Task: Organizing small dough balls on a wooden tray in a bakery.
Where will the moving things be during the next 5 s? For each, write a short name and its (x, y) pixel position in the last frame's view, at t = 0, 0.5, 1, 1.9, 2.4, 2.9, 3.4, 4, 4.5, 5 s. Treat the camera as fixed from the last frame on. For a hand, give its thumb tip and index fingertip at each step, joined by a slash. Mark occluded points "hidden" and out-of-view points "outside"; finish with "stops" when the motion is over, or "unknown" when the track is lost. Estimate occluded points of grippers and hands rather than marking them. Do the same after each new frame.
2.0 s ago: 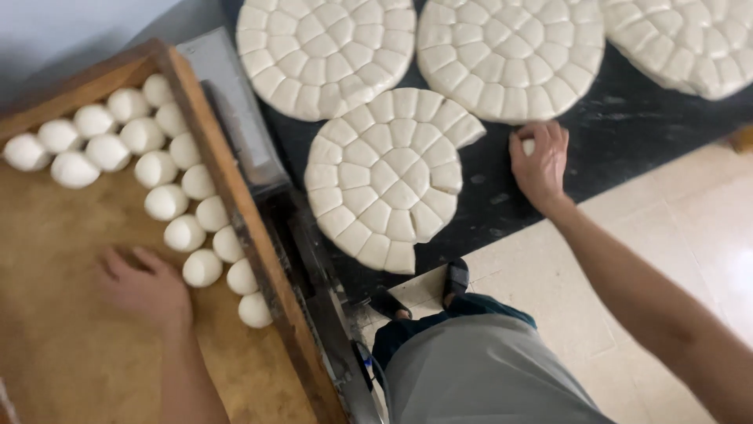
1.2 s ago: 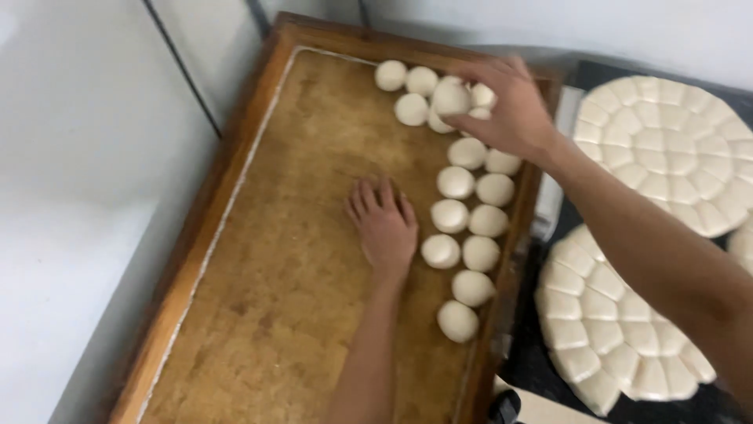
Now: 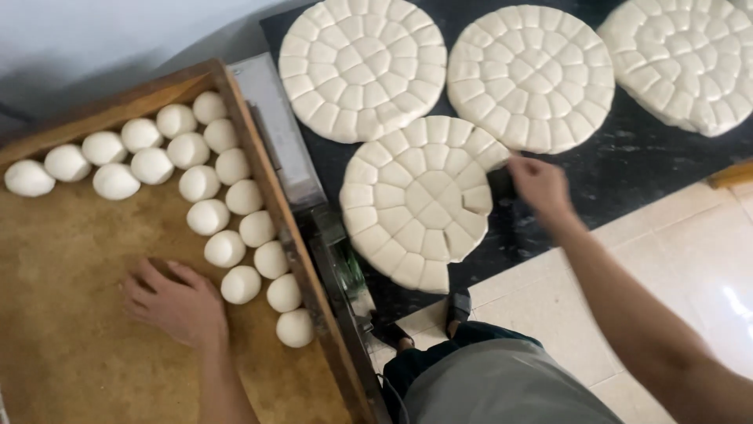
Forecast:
small white dough ball: (493, 155) (514, 160) (529, 160) (551, 171) (528, 172) (514, 193) (506, 212) (537, 196) (544, 171) (467, 156)
left hand: (172, 265)/(145, 260) (179, 255)/(148, 247) (180, 276)/(142, 267) (123, 335)/(84, 348) (120, 335)/(82, 350) (117, 331)/(79, 341) (109, 333)/(72, 347) (110, 338)/(69, 346) (110, 334)/(68, 344) (88, 334)/(45, 346)
right hand: (512, 161)/(513, 168) (537, 156)/(554, 153) (540, 163)/(548, 149) (530, 162)/(549, 158) (508, 165)/(520, 165) (492, 192)/(503, 187) (492, 212)/(496, 209) (524, 189)/(532, 187) (533, 167)/(539, 168) (462, 176)/(461, 145)

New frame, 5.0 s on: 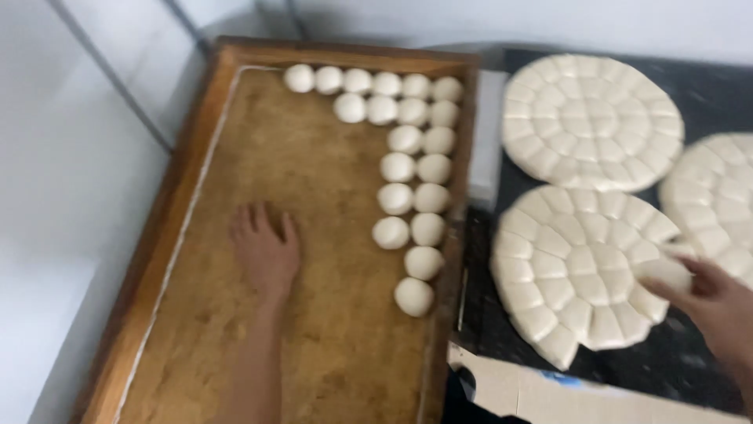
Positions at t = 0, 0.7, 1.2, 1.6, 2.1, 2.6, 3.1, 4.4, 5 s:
small white dough ball: (664, 276) (282, 65) (289, 88) stops
small white dough ball: (679, 250) hidden hidden (689, 276) outside (712, 360) (687, 377) (704, 362) (725, 400)
left hand: (286, 216)/(258, 207) (292, 209)/(262, 197) (300, 220)/(293, 220) (298, 230)/(275, 218) (299, 230)/(278, 220) (297, 230)/(276, 221) (297, 235)/(274, 227) stops
right hand: (654, 290)/(667, 261) (293, 73)/(266, 44) (573, 135)/(579, 115) (701, 289)/(695, 282) outside (677, 337)/(696, 346) (660, 363)/(670, 367) (665, 348)/(683, 347) (696, 383)/(714, 384)

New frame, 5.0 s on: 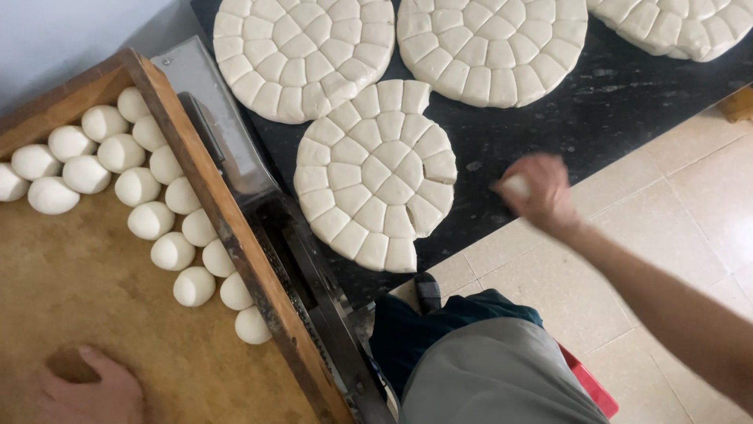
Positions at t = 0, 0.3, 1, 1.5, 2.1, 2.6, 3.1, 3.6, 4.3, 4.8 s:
small white dough ball: (516, 186) (487, 178) (530, 131) (460, 158) outside outside stops
small white dough ball: (440, 167) (440, 167) (440, 167) (440, 167) (440, 167) (440, 167) (440, 167) (440, 165) (533, 155) (519, 169)
left hand: (85, 351)/(46, 369) (83, 351)/(48, 365) (90, 349)/(57, 362) (58, 347)/(25, 357) (43, 344)/outside (65, 335)/(22, 350) (81, 350)/(41, 362) (87, 347)/(51, 360) (89, 351)/(55, 364) (90, 357)/(51, 370)
right hand: (499, 185)/(508, 177) (468, 183)/(473, 173) (517, 126)/(524, 120) (460, 178)/(465, 141) outside outside (461, 171)/(467, 172) (434, 159)/(449, 160) (526, 158)/(521, 160) (505, 169)/(517, 156)

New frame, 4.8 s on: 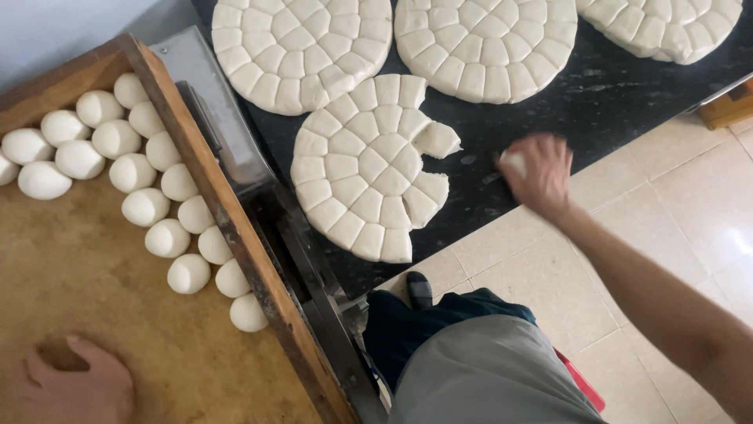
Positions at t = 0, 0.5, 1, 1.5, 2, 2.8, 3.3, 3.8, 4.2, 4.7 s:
small white dough ball: (514, 164) (524, 143) (510, 129) (497, 129) (499, 138) outside (6, 191) stops
small white dough ball: (438, 140) (438, 140) (438, 140) (438, 140) (438, 140) hidden hidden (435, 137) (503, 155) (484, 134)
left hand: (73, 342)/(30, 354) (66, 334)/(29, 347) (65, 333)/(31, 347) (62, 334)/(26, 344) (61, 336)/(26, 348) (41, 329)/outside (49, 327)/outside (65, 326)/(27, 338) (68, 330)/(29, 344) (72, 334)/(35, 345)
right hand: (500, 162)/(513, 151) (508, 138)/(520, 135) (489, 122)/(504, 119) (477, 119)/(490, 119) (477, 132)/(490, 134) outside (21, 130)/outside (429, 131)/(446, 137) (489, 157)/(510, 140) (456, 124)/(479, 122)

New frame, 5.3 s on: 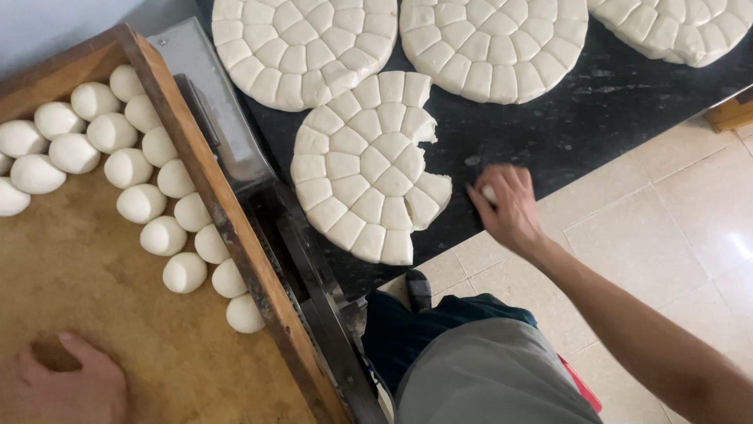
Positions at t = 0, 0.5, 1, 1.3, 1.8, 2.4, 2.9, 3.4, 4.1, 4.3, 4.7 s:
small white dough ball: (489, 193) (481, 198) (494, 185) (472, 158) (499, 160) (105, 157) (91, 181) stops
small white dough ball: (435, 188) (435, 188) (435, 188) (435, 188) (435, 188) hidden hidden (439, 183) (506, 152) (475, 159) (490, 134)
left hand: (65, 338)/(29, 349) (60, 336)/(24, 349) (62, 338)/(29, 350) (57, 338)/(18, 353) (54, 336)/(23, 344) (41, 337)/outside (58, 335)/(16, 346) (86, 328)/(48, 336) (79, 335)/(38, 346) (66, 336)/(29, 348) (72, 337)/(35, 352)
right hand: (472, 193)/(479, 188) (466, 199)/(470, 192) (479, 186)/(485, 181) (447, 160)/(457, 156) (471, 172)/(492, 145) (95, 190)/(29, 158) (130, 118)/(100, 86) (422, 185)/(447, 182) (488, 154)/(504, 136) (442, 159)/(464, 149) (461, 132)/(481, 122)

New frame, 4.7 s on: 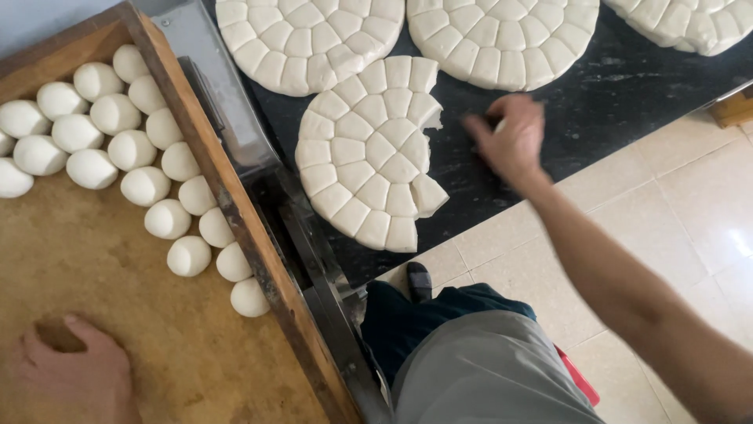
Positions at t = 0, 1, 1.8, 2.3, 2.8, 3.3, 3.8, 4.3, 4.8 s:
small white dough ball: (501, 125) (474, 147) (511, 118) (402, 124) (119, 178) (112, 197) stops
small white dough ball: (428, 196) (428, 196) (428, 196) (428, 196) (428, 196) (428, 196) (437, 204) (509, 122) (506, 127)
left hand: (68, 318)/(31, 331) (63, 316)/(24, 326) (63, 310)/(24, 321) (44, 315)/outside (41, 320)/outside (50, 324)/(7, 336) (75, 313)/(37, 319) (77, 312)/(39, 320) (74, 315)/(37, 326)
right hand: (472, 121)/(493, 111) (443, 148)/(459, 146) (494, 108)/(502, 109) (389, 159)/(388, 110) (100, 199)/(54, 188) (374, 111)/(383, 107) (424, 209)/(430, 203) (488, 120)/(504, 107) (479, 123)/(498, 109)

